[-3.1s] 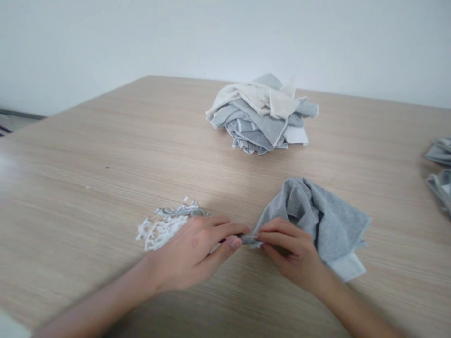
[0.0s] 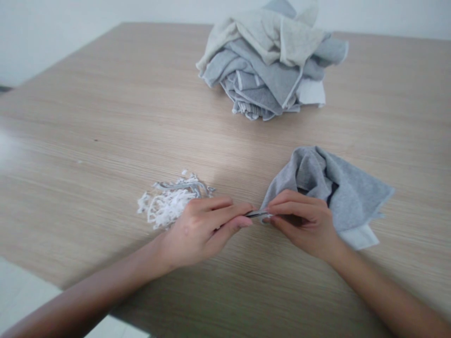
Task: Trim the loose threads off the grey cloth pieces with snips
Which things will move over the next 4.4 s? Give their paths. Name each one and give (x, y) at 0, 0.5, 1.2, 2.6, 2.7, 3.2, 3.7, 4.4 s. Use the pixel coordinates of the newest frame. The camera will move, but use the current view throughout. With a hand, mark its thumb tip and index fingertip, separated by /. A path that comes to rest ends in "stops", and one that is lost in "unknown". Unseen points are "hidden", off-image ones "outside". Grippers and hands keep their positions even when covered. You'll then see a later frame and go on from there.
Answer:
purple-handled thread snips: (250, 215) (170, 195) (239, 219) (245, 228) (245, 229) (252, 228) stops
grey cloth piece: (327, 188) (330, 190) (335, 194) (328, 189) stops
left hand: (246, 221)/(253, 209) (171, 206)/(186, 187) (252, 229)/(258, 210) (254, 236)/(260, 217) (253, 236)/(260, 218) stops
right hand: (267, 217)/(262, 218) (270, 216)/(265, 218) (272, 223)/(269, 227) (271, 228)/(270, 234) stops

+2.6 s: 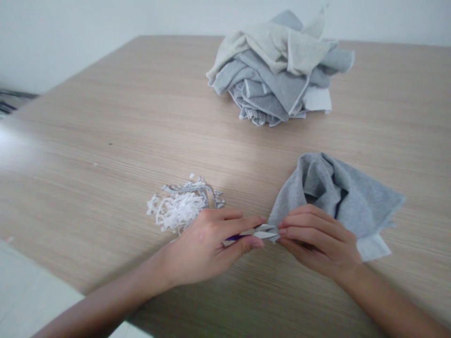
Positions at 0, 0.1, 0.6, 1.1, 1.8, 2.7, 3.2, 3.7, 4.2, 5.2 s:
purple-handled thread snips: (252, 233) (252, 234) (260, 233) (261, 233) (260, 233) (260, 233) (259, 233) (252, 228) (204, 209) (193, 209)
left hand: (261, 241)/(268, 222) (260, 241)/(267, 223) (259, 244)/(266, 223) (260, 246)/(265, 226) (261, 244)/(265, 225) (259, 245)/(264, 225) (258, 244)/(263, 225) (252, 236)/(259, 219) (206, 213)/(223, 206) (192, 225)/(206, 192)

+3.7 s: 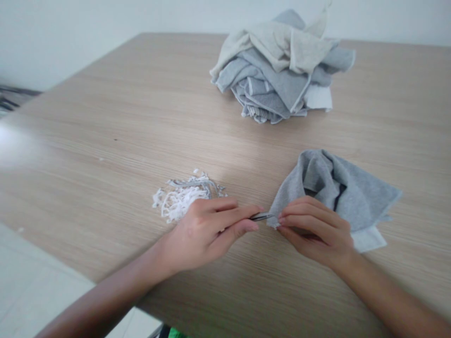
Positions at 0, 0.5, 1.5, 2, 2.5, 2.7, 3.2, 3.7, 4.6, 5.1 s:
purple-handled thread snips: (254, 218) (210, 199) (199, 199) (246, 202) (241, 203) (236, 201) (251, 211) (259, 212) (264, 212) (264, 211)
left hand: (254, 225)/(261, 210) (212, 202)/(228, 197) (198, 214)/(211, 183) (254, 211)/(261, 195) (247, 208)/(253, 196) (245, 207)/(253, 196) (262, 219)/(269, 198) (264, 218)/(269, 199) (261, 223)/(265, 201) (263, 223)/(265, 202)
right hand: (279, 223)/(280, 229) (280, 221)/(279, 229) (278, 223)/(275, 228) (280, 221)/(273, 217) (266, 215)/(254, 215) (270, 211)/(259, 212) (268, 213)/(270, 217) stops

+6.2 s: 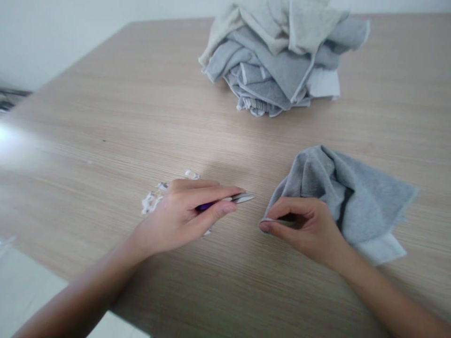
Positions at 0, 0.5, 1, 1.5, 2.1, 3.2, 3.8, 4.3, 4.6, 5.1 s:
purple-handled thread snips: (229, 201) (254, 226) (257, 222) (258, 220) (243, 212) (255, 220) (256, 221) (246, 215) (241, 207) (229, 196)
left hand: (235, 208)/(244, 194) (258, 236)/(262, 211) (256, 235)/(261, 212) (255, 232)/(259, 213) (244, 221)/(248, 204) (254, 234)/(255, 211) (251, 232)/(254, 213) (245, 227)/(249, 206) (242, 219)/(245, 201) (230, 209)/(235, 188)
right hand: (260, 226)/(267, 230) (261, 224)/(263, 228) (261, 225)/(266, 228) (260, 225)/(265, 229) (259, 226)/(264, 229) (260, 226)/(266, 229) (259, 226)/(265, 228) (259, 225)/(264, 228) (259, 228)/(262, 230) (275, 214)/(266, 216)

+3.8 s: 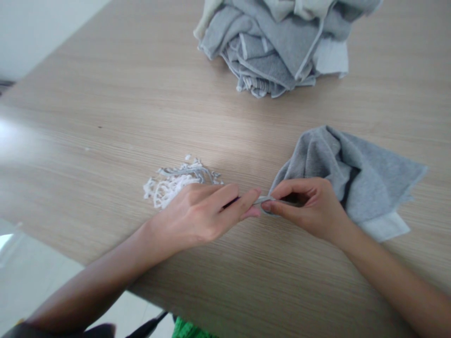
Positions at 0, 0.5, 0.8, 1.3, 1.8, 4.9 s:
purple-handled thread snips: (258, 201) (248, 195) (243, 188) (231, 177) (115, 136) (139, 133)
grey cloth piece: (346, 175) (350, 172) (345, 170) (348, 157) hidden hidden
left hand: (254, 212)/(256, 194) (247, 206)/(251, 186) (244, 199)/(247, 182) (232, 189)/(236, 170) (127, 144)/(128, 115) (144, 137)/(150, 119)
right hand: (261, 206)/(267, 209) (262, 206)/(266, 209) (261, 208)/(265, 210) (278, 192)/(269, 194) (218, 186)/(217, 193) unknown

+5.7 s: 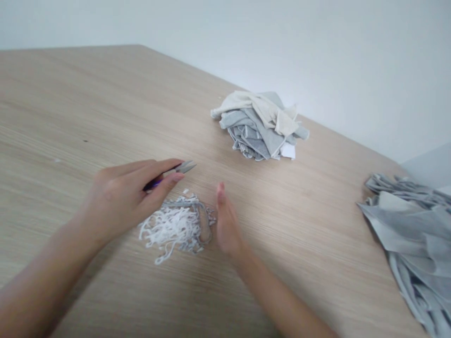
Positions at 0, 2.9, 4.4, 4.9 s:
right hand: (224, 191)/(225, 184) (430, 244)/(439, 238) unknown

